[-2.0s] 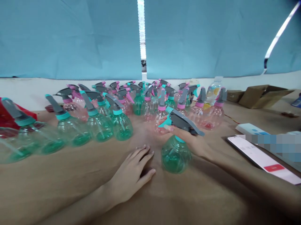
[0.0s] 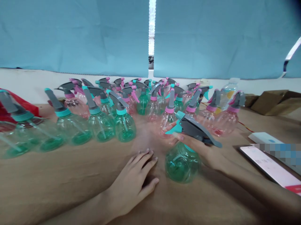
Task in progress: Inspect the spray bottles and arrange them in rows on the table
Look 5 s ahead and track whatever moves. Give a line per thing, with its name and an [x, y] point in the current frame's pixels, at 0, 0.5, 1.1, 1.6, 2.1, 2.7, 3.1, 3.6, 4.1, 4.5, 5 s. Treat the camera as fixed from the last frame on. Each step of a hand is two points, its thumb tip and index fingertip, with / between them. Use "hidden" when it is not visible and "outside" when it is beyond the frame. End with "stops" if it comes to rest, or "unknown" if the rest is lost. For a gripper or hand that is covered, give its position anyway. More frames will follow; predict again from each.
green spray bottle: [183, 153] [185, 152] [185, 152] [186, 149] [167, 140] [146, 121] stops
left hand: [157, 180]/[158, 160] [155, 179]/[157, 159] [155, 179]/[157, 159] [156, 177]/[158, 158] [150, 175]/[153, 162] [150, 182]/[159, 183] [149, 172]/[158, 172] [150, 163]/[158, 163] [151, 162]/[158, 162] [151, 162]/[158, 163] [155, 162]/[162, 162]
right hand: [175, 135]/[175, 136] [177, 136]/[177, 136] [175, 136]/[171, 131] [175, 162]/[174, 142] [163, 155]/[170, 131] [140, 132]/[151, 117] [142, 131]/[153, 113] [172, 119]/[174, 114] [165, 117]/[172, 106] [163, 119]/[170, 111] [168, 125]/[172, 116]

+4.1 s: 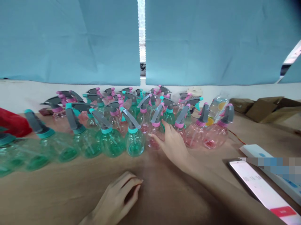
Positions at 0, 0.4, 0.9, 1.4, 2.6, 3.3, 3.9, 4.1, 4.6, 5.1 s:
pink spray bottle: [156, 129] [156, 129] [158, 137] [165, 167] [155, 191] [149, 209] [152, 193] [152, 193] [151, 186] [152, 182]
left hand: [136, 185]/[143, 186] [136, 186]/[143, 186] [139, 186]/[147, 185] [154, 189]/[145, 159] outside/[152, 175] outside/[149, 176] [152, 222]/[150, 180] [152, 220]/[150, 182] [149, 214]/[150, 183] [149, 214]/[151, 181]
right hand: [153, 134]/[161, 121] [152, 135]/[159, 125] [155, 143]/[161, 133] [169, 178]/[164, 154] [149, 177]/[148, 168] [149, 177]/[156, 179] [149, 167]/[149, 157] [150, 166]/[152, 158] [149, 169]/[148, 155] [153, 167]/[149, 150]

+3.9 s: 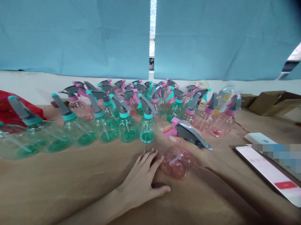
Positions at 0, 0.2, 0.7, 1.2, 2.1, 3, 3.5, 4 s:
left hand: [169, 193]/[163, 160] [168, 192]/[163, 163] [165, 188]/[163, 163] [165, 188]/[164, 161] [163, 186]/[164, 161] stops
right hand: [170, 138]/[168, 132] [170, 139]/[170, 133] [169, 141]/[166, 132] [172, 141]/[165, 129] [170, 140]/[164, 132] [171, 142]/[166, 127] [171, 142]/[166, 130] [172, 142]/[171, 135]

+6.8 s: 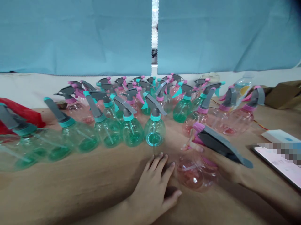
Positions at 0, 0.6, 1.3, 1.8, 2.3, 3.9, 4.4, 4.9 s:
pink spray bottle: [198, 160] [197, 158] [197, 157] [197, 156] [198, 156] [200, 144] [200, 142] [204, 139]
left hand: [178, 194]/[175, 166] [177, 193]/[175, 167] [175, 193]/[175, 165] [172, 191]/[175, 164] [172, 191]/[175, 164] [171, 188]/[174, 163] [170, 188]/[175, 163] [170, 185]/[174, 162]
right hand: [192, 153]/[194, 153] [191, 147]/[189, 141] [185, 146]/[179, 136] [186, 147]/[182, 139] [186, 147]/[194, 147] [190, 133]/[186, 117] [192, 132]/[186, 123] [194, 128]/[196, 129]

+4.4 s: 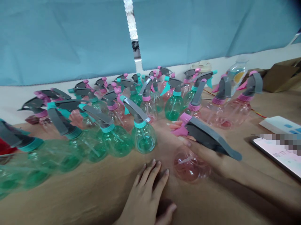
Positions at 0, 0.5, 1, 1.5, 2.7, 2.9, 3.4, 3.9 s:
pink spray bottle: [192, 153] [197, 150] [196, 147] [197, 149] [170, 125] [168, 121] stops
left hand: [167, 202]/[169, 173] [166, 198]/[169, 171] [166, 198]/[168, 171] [167, 198]/[169, 172] [160, 177]/[160, 159] [159, 173]/[160, 156] [167, 182]/[172, 167] [187, 187]/[194, 177]
right hand: [180, 143]/[175, 130] [183, 138]/[186, 137] [183, 135]/[181, 129] [180, 147]/[180, 137] [168, 136]/[172, 119] [166, 132]/[170, 114] [202, 121]/[205, 115] [184, 112]/[195, 108]

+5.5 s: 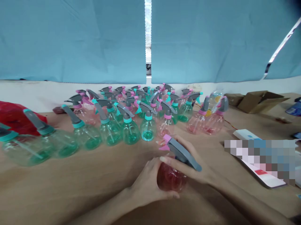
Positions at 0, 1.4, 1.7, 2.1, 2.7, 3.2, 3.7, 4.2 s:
pink spray bottle: [173, 166] [177, 141] [175, 141] [175, 142] [175, 143] stops
left hand: [182, 201]/[173, 158] [157, 173]/[156, 153] stops
right hand: [166, 162]/[165, 148] [172, 135]/[175, 140] [169, 138]/[168, 132] [167, 139]/[168, 131] [167, 140]/[167, 130] [168, 143]/[166, 129] [169, 142]/[167, 131] [170, 141]/[166, 128]

